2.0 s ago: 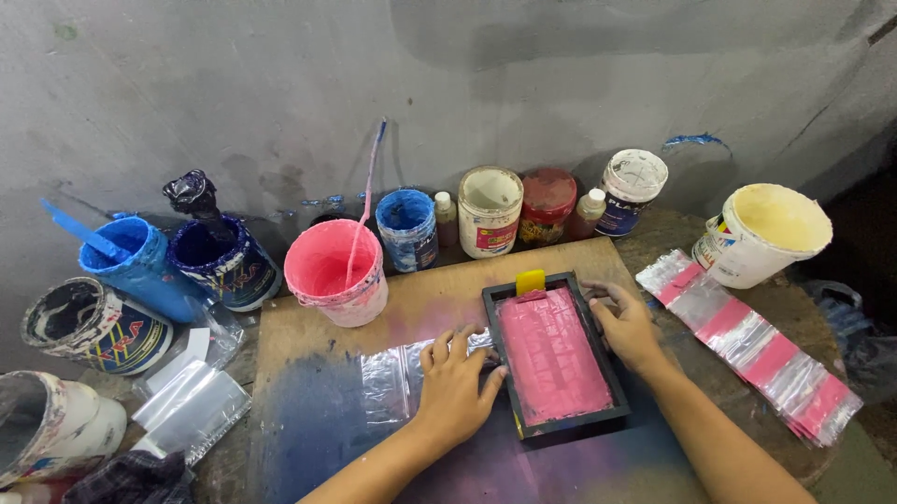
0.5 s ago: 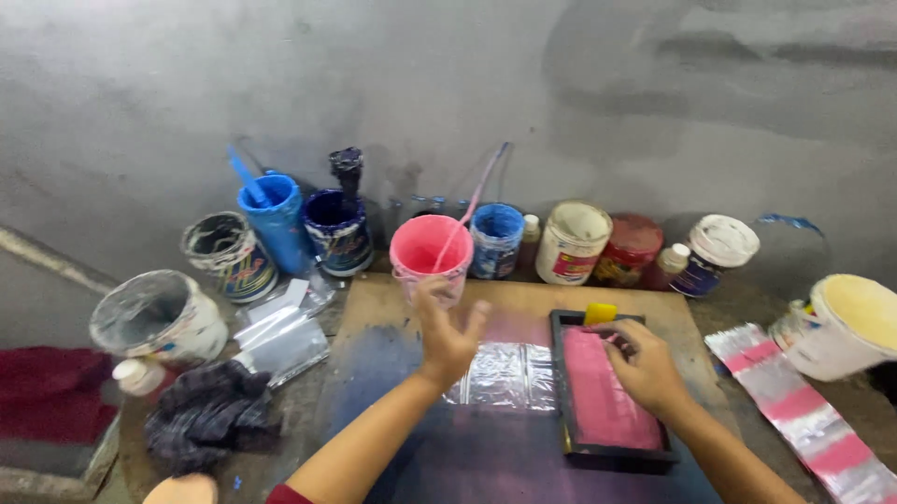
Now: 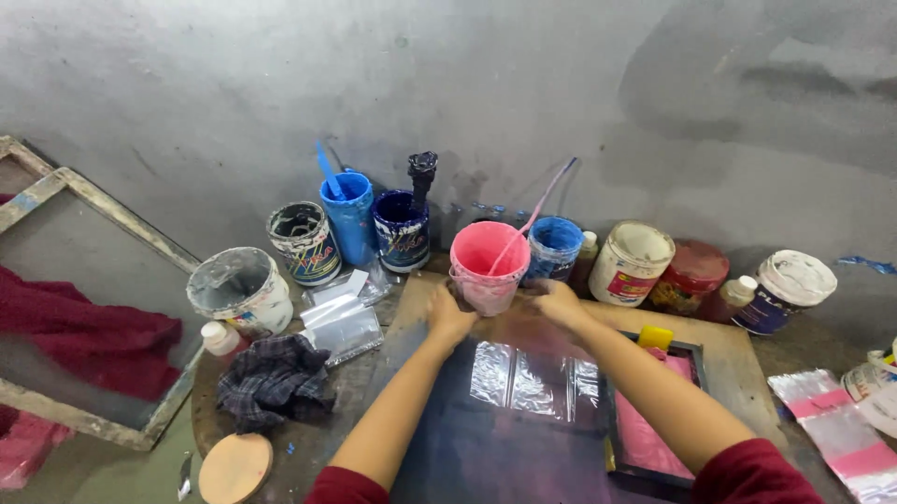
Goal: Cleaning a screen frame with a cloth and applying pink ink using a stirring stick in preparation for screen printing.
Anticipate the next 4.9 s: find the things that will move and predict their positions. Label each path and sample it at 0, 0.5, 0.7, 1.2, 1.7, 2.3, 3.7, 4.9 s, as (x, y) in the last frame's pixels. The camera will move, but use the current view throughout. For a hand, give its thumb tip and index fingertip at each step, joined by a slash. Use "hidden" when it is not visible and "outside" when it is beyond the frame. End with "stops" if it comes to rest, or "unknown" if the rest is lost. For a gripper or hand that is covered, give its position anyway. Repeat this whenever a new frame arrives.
pink ink bucket: (489, 267) (510, 277) (508, 287) (521, 301) (522, 311) (520, 310) (520, 316) (521, 317)
long pink-coated stirring stick: (531, 223) (531, 223) (531, 223) (586, 274) (608, 308) (613, 299) (615, 302) (620, 304)
left hand: (488, 312)/(450, 283) (516, 331)/(469, 278) (523, 337)/(493, 282) (517, 329)/(494, 273) (512, 325)/(498, 277) stops
right hand: (512, 302)/(514, 286) (540, 327)/(530, 292) (558, 328)/(543, 290) (653, 300)/(656, 256) (642, 311)/(624, 306) (649, 312)/(631, 316) (648, 320)/(632, 322) (647, 323)/(634, 328)

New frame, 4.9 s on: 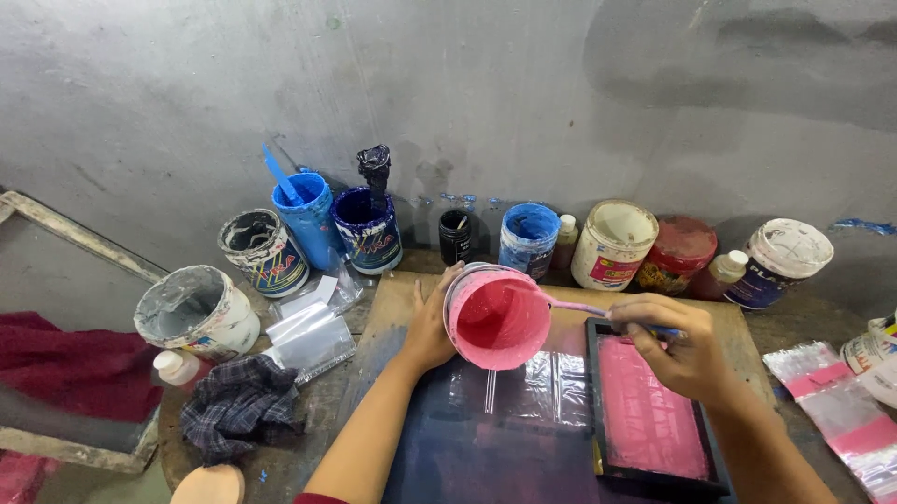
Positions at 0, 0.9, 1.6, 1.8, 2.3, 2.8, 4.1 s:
long pink-coated stirring stick: (590, 311) (579, 326) (592, 313) stops
right hand: (626, 322)/(613, 328) (624, 329)/(612, 339) (631, 322)/(617, 329) (642, 325)/(625, 330) stops

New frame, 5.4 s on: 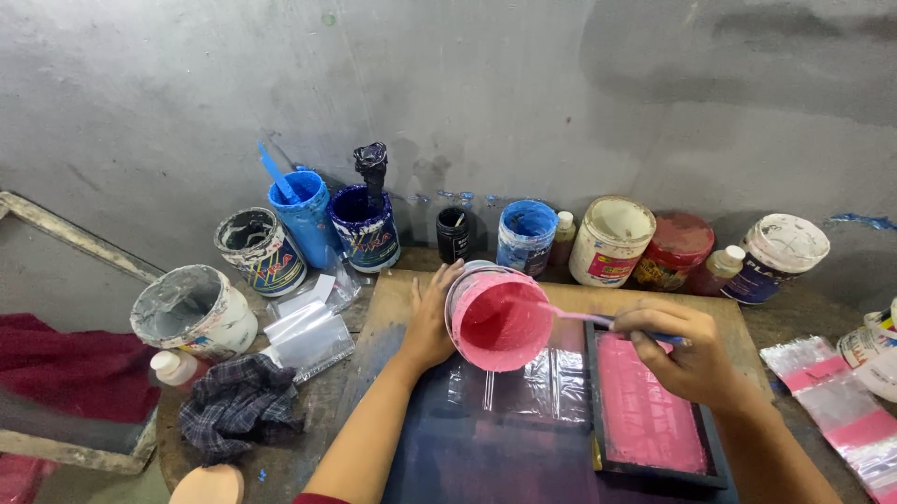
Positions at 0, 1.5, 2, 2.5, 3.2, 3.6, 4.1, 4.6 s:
long pink-coated stirring stick: (590, 318) (585, 330) (583, 335) (590, 327) (585, 331) (593, 325) stops

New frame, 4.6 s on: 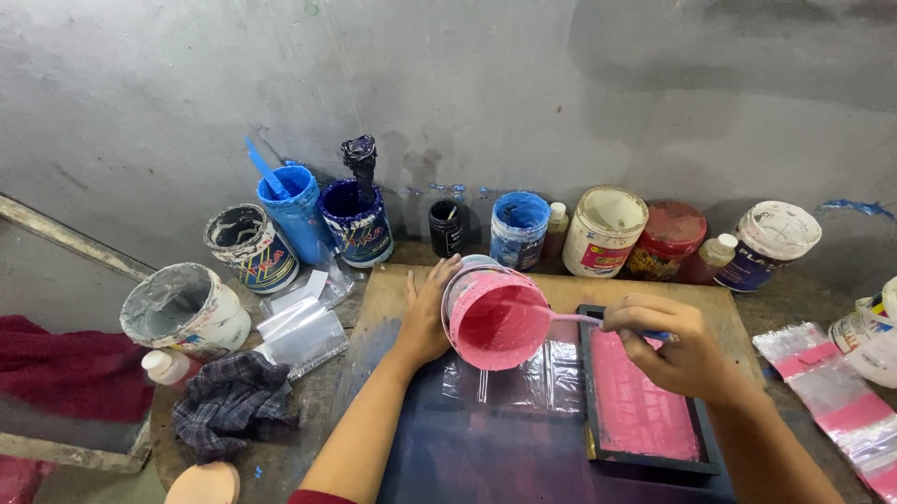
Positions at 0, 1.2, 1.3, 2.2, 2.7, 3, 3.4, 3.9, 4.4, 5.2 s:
pink ink bucket: (495, 314) (523, 281) (529, 278) (554, 292) (551, 297) stops
long pink-coated stirring stick: (584, 319) (650, 306) (666, 298) (799, 285) (786, 293) (788, 293) (766, 303) (749, 307) (747, 306) (762, 307)
left hand: (476, 323)/(463, 266) (489, 283)/(477, 243) (500, 277)/(483, 238) (527, 304)/(512, 254) (525, 309)/(511, 258) stops
right hand: (619, 326)/(606, 338) (686, 328)/(668, 324) (704, 311)/(677, 313) outside (867, 260)/(839, 270) (861, 262)/(836, 273) (851, 254)/(834, 263) (835, 262)/(820, 266) (834, 276)/(821, 276) (851, 286)/(841, 280)

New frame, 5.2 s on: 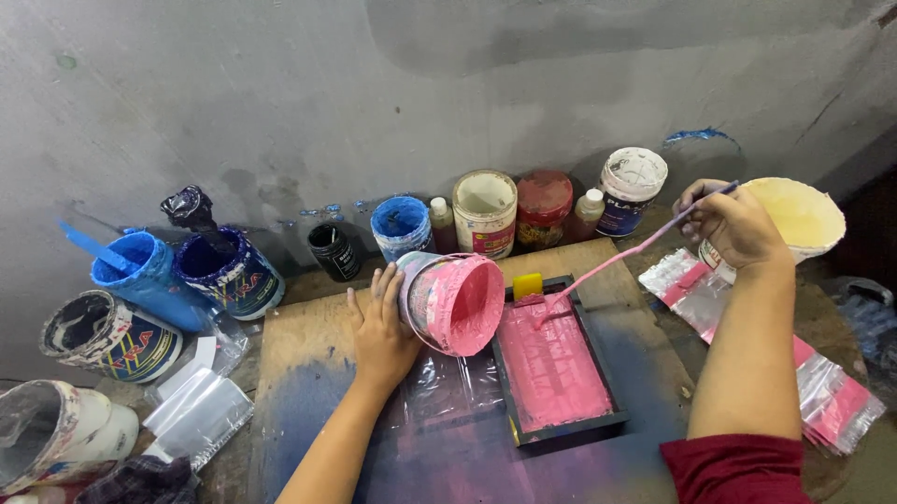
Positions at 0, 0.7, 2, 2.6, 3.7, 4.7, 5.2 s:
pink ink bucket: (450, 302) (452, 302) (454, 303) (451, 302) (426, 303) (456, 301) (456, 302)
long pink-coated stirring stick: (635, 251) (633, 256) (633, 252) (636, 241) (533, 259) (651, 248) (632, 247)
left hand: (428, 320)/(400, 276) (430, 323)/(402, 276) (431, 324)/(402, 277) (431, 324)/(400, 277) (424, 318)/(367, 294) (433, 317)/(402, 278) (434, 318)/(403, 278)
right hand: (697, 213)/(688, 210) (689, 206)/(682, 214) (692, 201)/(687, 210) (720, 187)/(710, 192) (578, 237)/(559, 248) (722, 180)/(715, 188) (690, 186)/(679, 199)

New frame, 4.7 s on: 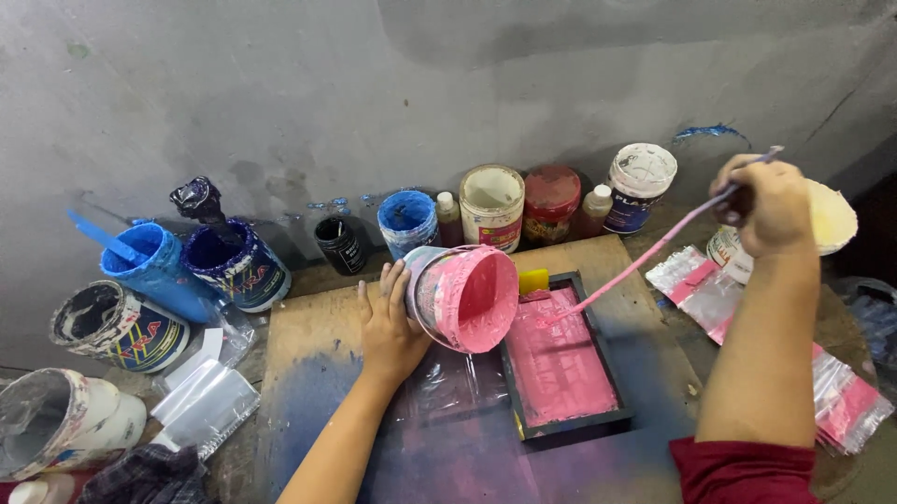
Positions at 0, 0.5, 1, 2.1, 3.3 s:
pink ink bucket: (461, 297) (461, 298) (463, 298) (462, 298) (307, 276)
long pink-coated stirring stick: (659, 246) (639, 245) (641, 249) (665, 236) (349, 243)
left hand: (438, 313)/(408, 274) (439, 314)/(408, 273) (442, 316)/(410, 274) (441, 318)/(411, 273) (330, 319)/(281, 295)
right hand: (732, 178)/(725, 185) (699, 184)/(688, 197) (701, 183)/(692, 195) (746, 172)/(739, 184) (370, 229)/(359, 227)

